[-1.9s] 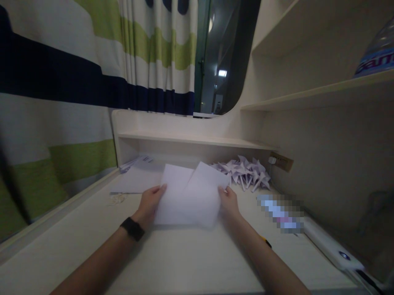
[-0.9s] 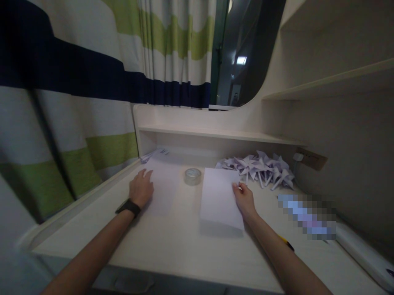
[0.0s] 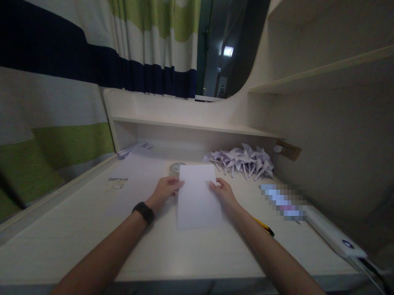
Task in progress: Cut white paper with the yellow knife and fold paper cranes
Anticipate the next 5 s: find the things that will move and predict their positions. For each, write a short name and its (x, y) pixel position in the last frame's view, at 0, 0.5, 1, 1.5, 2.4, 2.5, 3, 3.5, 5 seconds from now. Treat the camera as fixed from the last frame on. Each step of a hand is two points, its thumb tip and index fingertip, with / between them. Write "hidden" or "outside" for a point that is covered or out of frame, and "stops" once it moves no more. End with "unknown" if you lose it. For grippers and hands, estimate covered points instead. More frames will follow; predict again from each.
white paper sheet: (199, 195) (197, 205) (199, 206) (199, 203) (202, 205) (201, 203) (199, 205) (200, 207) (199, 203)
left hand: (185, 182)/(185, 184) (179, 179)/(179, 175) (181, 181)/(181, 184) (179, 179)/(180, 182) (176, 186)/(180, 183) (175, 186)/(180, 181) (176, 186)/(180, 180) (178, 186)/(181, 181) (178, 183)/(179, 184)
right hand: (209, 182)/(211, 182) (205, 193)/(205, 190) (206, 190)/(205, 189) (207, 192)/(205, 189) (209, 192)/(205, 186) (209, 193)/(204, 185) (212, 181)/(208, 182) (214, 178)/(213, 180) (206, 196)/(204, 195)

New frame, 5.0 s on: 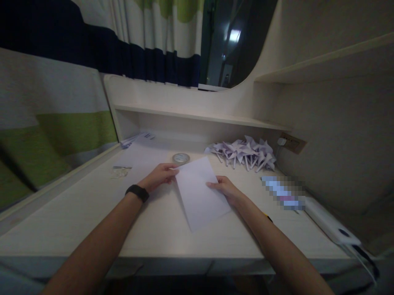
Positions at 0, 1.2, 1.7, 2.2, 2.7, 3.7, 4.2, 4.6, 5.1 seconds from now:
white paper sheet: (201, 192) (200, 190) (201, 190) (201, 195) (195, 189) (194, 211) (196, 206) (197, 191) (191, 178)
left hand: (180, 173)/(181, 173) (180, 170)/(182, 169) (179, 169)/(181, 168) (179, 164)/(178, 162) (188, 171)/(185, 176) (198, 187)/(195, 180) (197, 180)/(204, 172) (192, 171)/(196, 162) (186, 164)/(188, 155)
right hand: (207, 185)/(205, 185) (208, 182)/(205, 181) (210, 183)/(205, 176) (211, 183)/(205, 175) (210, 187)/(200, 174) (203, 185)/(201, 173) (203, 175)/(200, 173) (194, 162)/(196, 164) (189, 151)/(190, 153)

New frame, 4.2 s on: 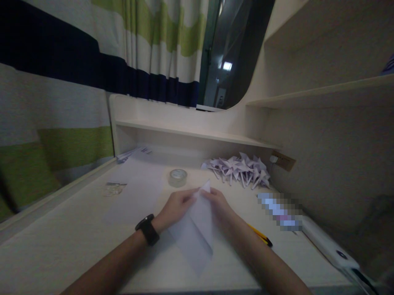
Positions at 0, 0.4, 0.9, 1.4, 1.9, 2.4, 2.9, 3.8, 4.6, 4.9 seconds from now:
white paper sheet: (195, 228) (196, 210) (190, 197) (191, 198) (193, 193) (194, 191) (194, 193) (201, 191) stops
left hand: (196, 198)/(202, 189) (191, 189)/(195, 179) (185, 182)/(187, 172) (185, 183)/(187, 173) (186, 184)/(187, 174) (186, 184)/(188, 175) (186, 185)/(189, 176) (208, 164)/(207, 165) stops
right hand: (201, 193)/(198, 191) (194, 180)/(195, 181) (189, 169)/(189, 171) (194, 164)/(196, 166) (197, 161)/(198, 162) (197, 161)/(200, 161) (199, 160)/(202, 160) (206, 157)/(209, 158) (208, 156)/(212, 157) (209, 156)/(212, 157)

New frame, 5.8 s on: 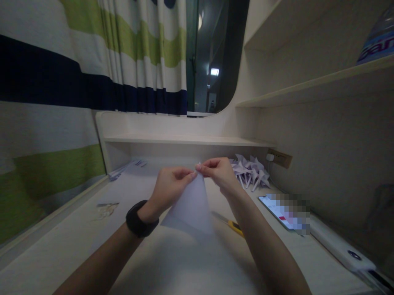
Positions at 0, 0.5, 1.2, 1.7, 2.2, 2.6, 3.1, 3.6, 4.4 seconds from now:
white paper sheet: (191, 208) (192, 206) (191, 228) (194, 226) (193, 228) (191, 228) (197, 255) (197, 257) (197, 266)
left hand: (197, 173)/(197, 176) (195, 170)/(194, 174) (190, 186)/(190, 190) (190, 196)/(189, 200) (187, 196)/(186, 199) (185, 196)/(184, 199) (195, 211)/(189, 219) (196, 213)/(191, 220) (196, 216)/(185, 222)
right hand: (194, 167)/(198, 171) (192, 168)/(196, 172) (192, 191)/(196, 201) (192, 192)/(196, 201) (190, 196)/(196, 206) (191, 198)/(195, 205) (194, 198)/(199, 200) (199, 191)/(201, 196) (197, 201)/(201, 202)

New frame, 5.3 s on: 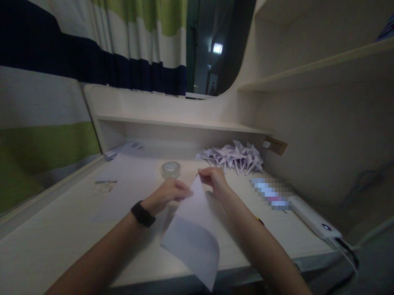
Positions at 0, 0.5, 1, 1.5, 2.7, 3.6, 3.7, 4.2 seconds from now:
white paper sheet: (194, 231) (193, 219) (193, 217) (190, 223) (179, 209) (178, 205) (176, 206) (173, 209)
left hand: (194, 193)/(187, 201) (190, 187)/(187, 191) (188, 181)/(186, 188) (182, 177)/(179, 181) (176, 171)/(170, 180) stops
right hand: (200, 172)/(201, 173) (194, 179)/(194, 179) (192, 180)/(193, 181) (186, 187)/(185, 188) (183, 190)/(189, 193) (183, 189)/(191, 193) (183, 190)/(191, 194) (181, 191)/(190, 196)

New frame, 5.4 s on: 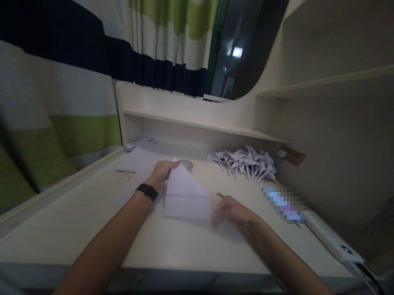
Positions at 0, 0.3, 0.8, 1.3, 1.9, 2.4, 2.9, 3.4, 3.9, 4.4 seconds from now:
white paper sheet: (185, 195) (191, 197) (198, 206) (189, 201) (198, 202) (210, 214) (211, 217) (232, 211) (214, 219) (205, 215)
left hand: (184, 165)/(179, 171) (187, 166)/(182, 174) (193, 173)/(190, 177) (187, 169)/(183, 173) (193, 170)/(190, 174) (196, 188)/(191, 193) (193, 199)/(188, 205) (184, 193)/(184, 198) (205, 199)/(198, 205) (194, 197)/(193, 200)
right hand: (214, 217)/(214, 219) (209, 182)/(208, 185) (198, 184)/(196, 184) (203, 195)/(203, 195) (209, 185)/(208, 184) (206, 195)/(206, 197) (205, 199)/(202, 200) (224, 194)/(223, 194) (208, 199)/(205, 200) (231, 195)/(229, 196)

